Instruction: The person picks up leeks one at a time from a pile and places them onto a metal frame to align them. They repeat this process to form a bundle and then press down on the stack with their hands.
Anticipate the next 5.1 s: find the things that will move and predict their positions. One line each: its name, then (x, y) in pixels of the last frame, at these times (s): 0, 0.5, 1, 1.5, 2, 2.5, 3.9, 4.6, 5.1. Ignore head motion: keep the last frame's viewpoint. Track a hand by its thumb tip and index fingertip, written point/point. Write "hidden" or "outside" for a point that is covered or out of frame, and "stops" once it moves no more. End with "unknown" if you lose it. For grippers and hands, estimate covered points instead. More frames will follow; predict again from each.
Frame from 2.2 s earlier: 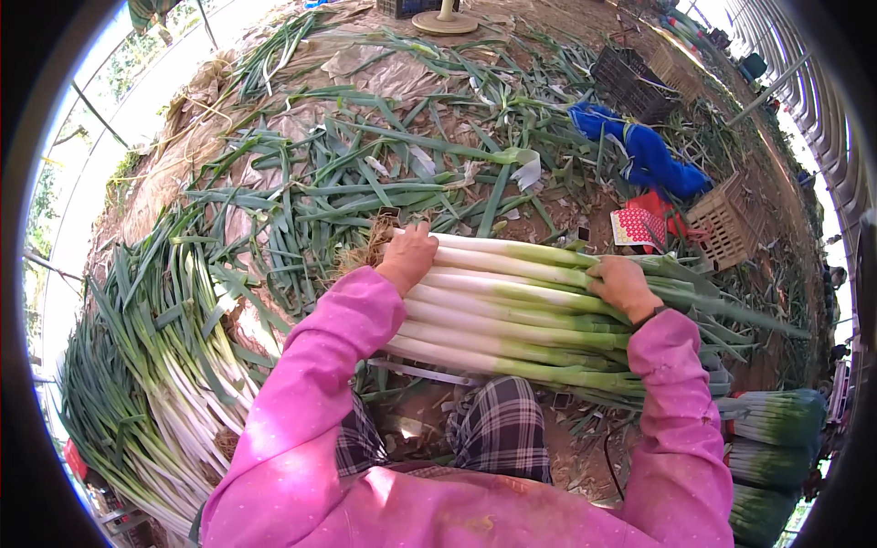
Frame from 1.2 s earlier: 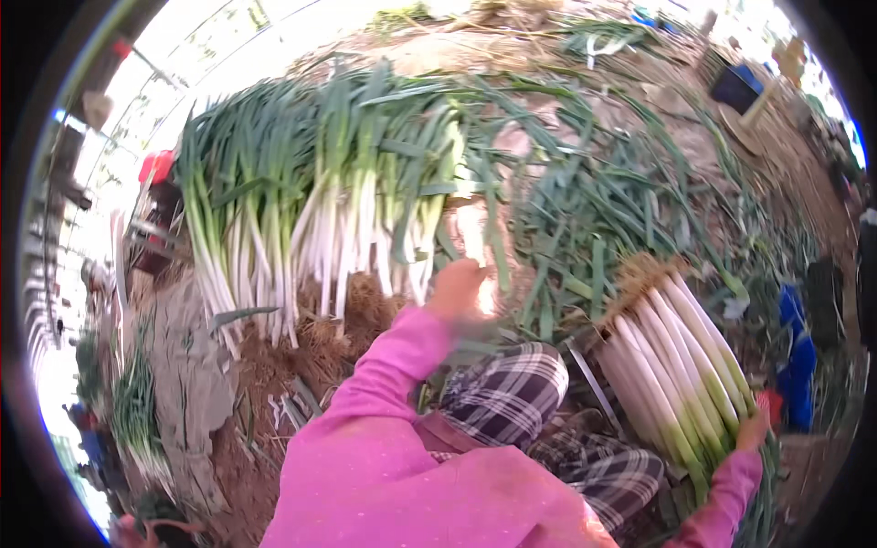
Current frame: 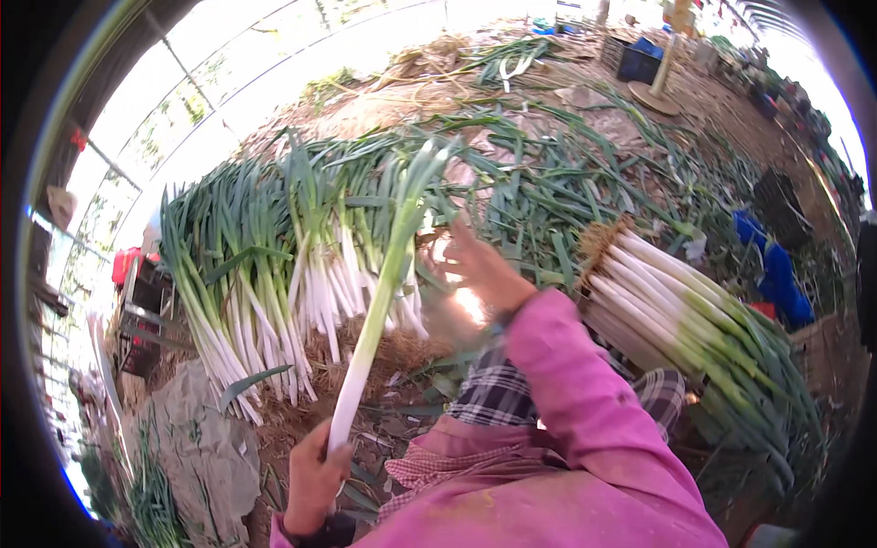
thick leek: (385, 292) (697, 294) (701, 354) (672, 352) (667, 346) stops
long leek: hidden hidden hidden hidden hidden hidden (304, 264) outside (737, 266)
left hand: (348, 444)/(348, 428) (510, 306)/(514, 290) (619, 302)/(626, 293) (614, 314)/(618, 299) (624, 325)/(625, 300) (497, 248)/(499, 236) (305, 285)/(300, 285) outside (702, 248)/(713, 232)
right hand: (452, 247)/(447, 233) (802, 274)/(787, 249) (767, 399)/(778, 392) (701, 385)/(713, 362) (701, 384)/(712, 362) (709, 380)/(719, 358) (726, 389)/(732, 378) (703, 378)/(718, 357) (699, 380)/(713, 361)

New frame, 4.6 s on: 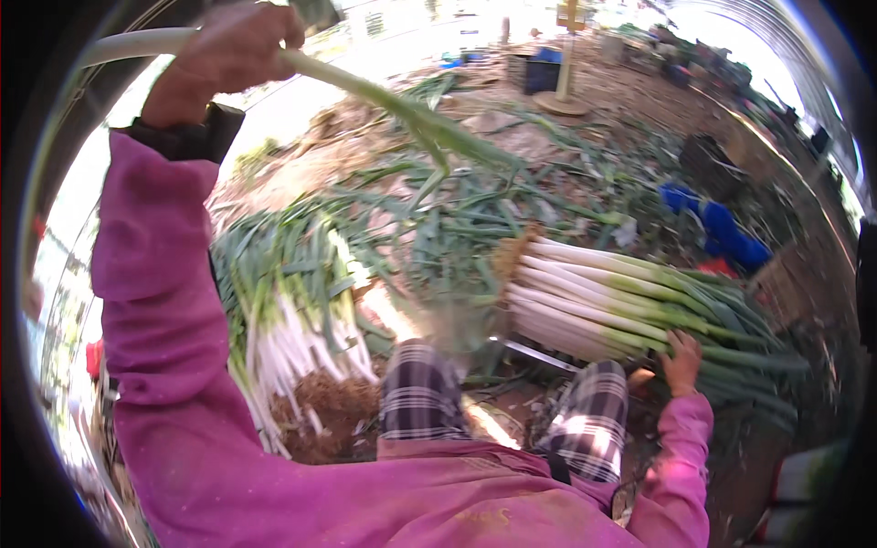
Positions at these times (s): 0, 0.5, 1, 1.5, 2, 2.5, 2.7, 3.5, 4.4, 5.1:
long leek: (326, 74) (658, 235) (629, 321) (620, 321) (624, 316) hidden hidden hidden hidden hidden
slightly curved leek: (247, 334) (247, 334) (247, 334) (247, 334) (247, 334) (247, 334) (258, 315) (313, 246) (619, 276) (624, 285)
left hand: (280, 64)/(286, 39) (609, 230)/(617, 211) (617, 317)/(619, 303) (568, 280)/(562, 258) (558, 269)/(551, 254) (286, 378)/(277, 376) (268, 355)/(257, 352) (293, 278)/(288, 272) (583, 271)/(589, 261) (566, 279)/(563, 258)
right hand: (661, 353)/(671, 329) (655, 357)/(665, 334) (663, 359)/(669, 343) (671, 337)/(674, 329) (678, 334)/(680, 330) (684, 329)/(694, 319) (699, 337)/(711, 327) (692, 337)/(697, 319) (674, 289)/(679, 275) (671, 308)/(675, 294)

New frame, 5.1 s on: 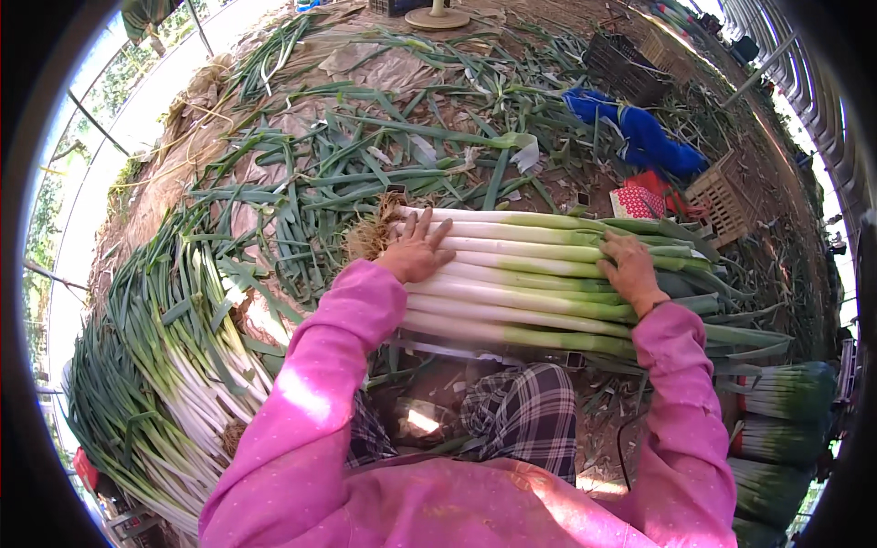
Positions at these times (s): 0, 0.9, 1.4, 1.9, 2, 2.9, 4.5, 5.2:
pair of leeks: hidden (160, 406) (160, 406) (160, 406) (158, 410) (54, 387) (557, 249) (546, 253)
left hand: (454, 251)/(446, 219) (220, 404)/(220, 407) (216, 403)/(211, 407) (221, 439)/(212, 437) (215, 433)/(206, 432) unknown
right hand: (602, 263)/(605, 244) (622, 257)/(619, 220) (634, 258)/(633, 218) (638, 253)/(637, 215) (634, 252)/(632, 215) (285, 366)/(281, 331) (714, 283)/(731, 267) (590, 271)/(592, 245)

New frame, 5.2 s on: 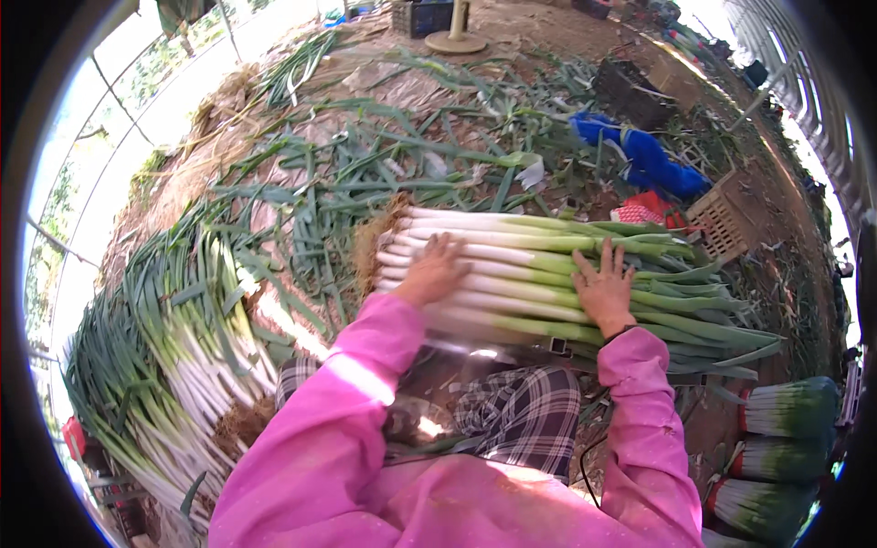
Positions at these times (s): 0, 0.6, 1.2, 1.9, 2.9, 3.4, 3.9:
left hand: (469, 265)/(460, 238) (428, 251)/(413, 222) (418, 391)/(417, 380) (419, 390)/(406, 383) (417, 391)/(411, 387) (412, 395)/(405, 392) (422, 388)/(413, 385)
right hand: (577, 273)/(579, 249) (564, 270)/(578, 243) (409, 397)/(412, 366) (423, 431)/(429, 423) (431, 423)/(433, 418) (423, 425)/(429, 417) (414, 395)/(426, 388)

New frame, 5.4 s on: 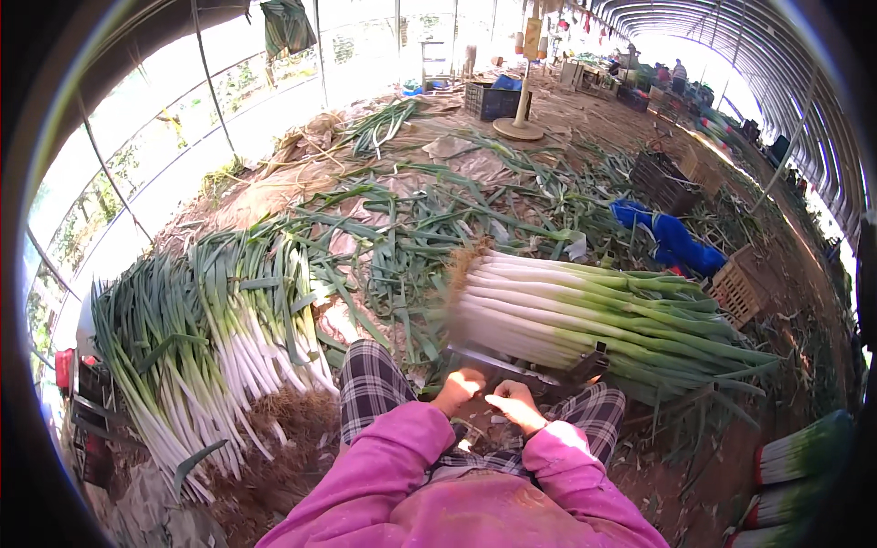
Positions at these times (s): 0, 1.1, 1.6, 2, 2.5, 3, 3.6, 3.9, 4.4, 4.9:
left hand: (482, 376)/(484, 376) (480, 383)/(480, 386) (480, 393)/(477, 394) (486, 400)/(481, 398) (475, 363)/(493, 387) (472, 399)/(463, 401) (470, 407)/(468, 405) (468, 415)/(465, 415) (473, 416)/(469, 416) (340, 344)/(341, 347)
right hand: (487, 394)/(495, 397) (478, 397)/(480, 404) (480, 402)/(484, 404) (485, 397)/(491, 397) (492, 392)/(500, 396) (475, 422)/(480, 421) (474, 430)/(479, 428) (473, 432)/(476, 430) (477, 435)/(480, 431) (502, 436)/(501, 434)

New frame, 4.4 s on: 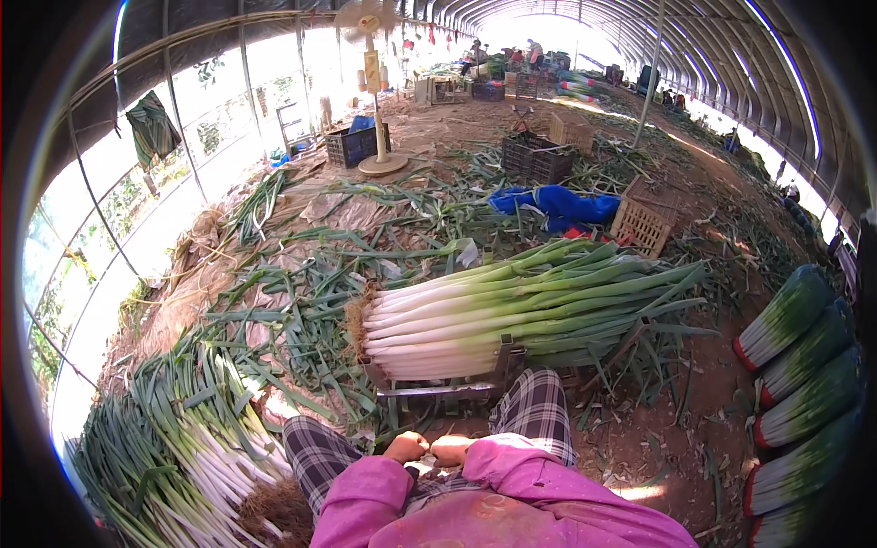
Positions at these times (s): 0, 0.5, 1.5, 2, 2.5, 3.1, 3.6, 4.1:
pair of leeks: hidden (189, 463) (189, 463) (188, 458) (231, 487) (179, 497) (82, 367) (270, 139)
left hand: (427, 446)/(424, 448) (274, 431)/(277, 434) (247, 494)/(223, 503) (235, 489)/(226, 498) (312, 533)/(305, 535) (182, 537)/(182, 539) unknown
right hand: (438, 461)/(439, 456) (462, 452)/(461, 450) (462, 422)/(470, 420) (436, 416)/(441, 416) (432, 420)/(439, 418) (418, 397)/(426, 394) (244, 465)/(227, 461) (533, 123)/(461, 93)

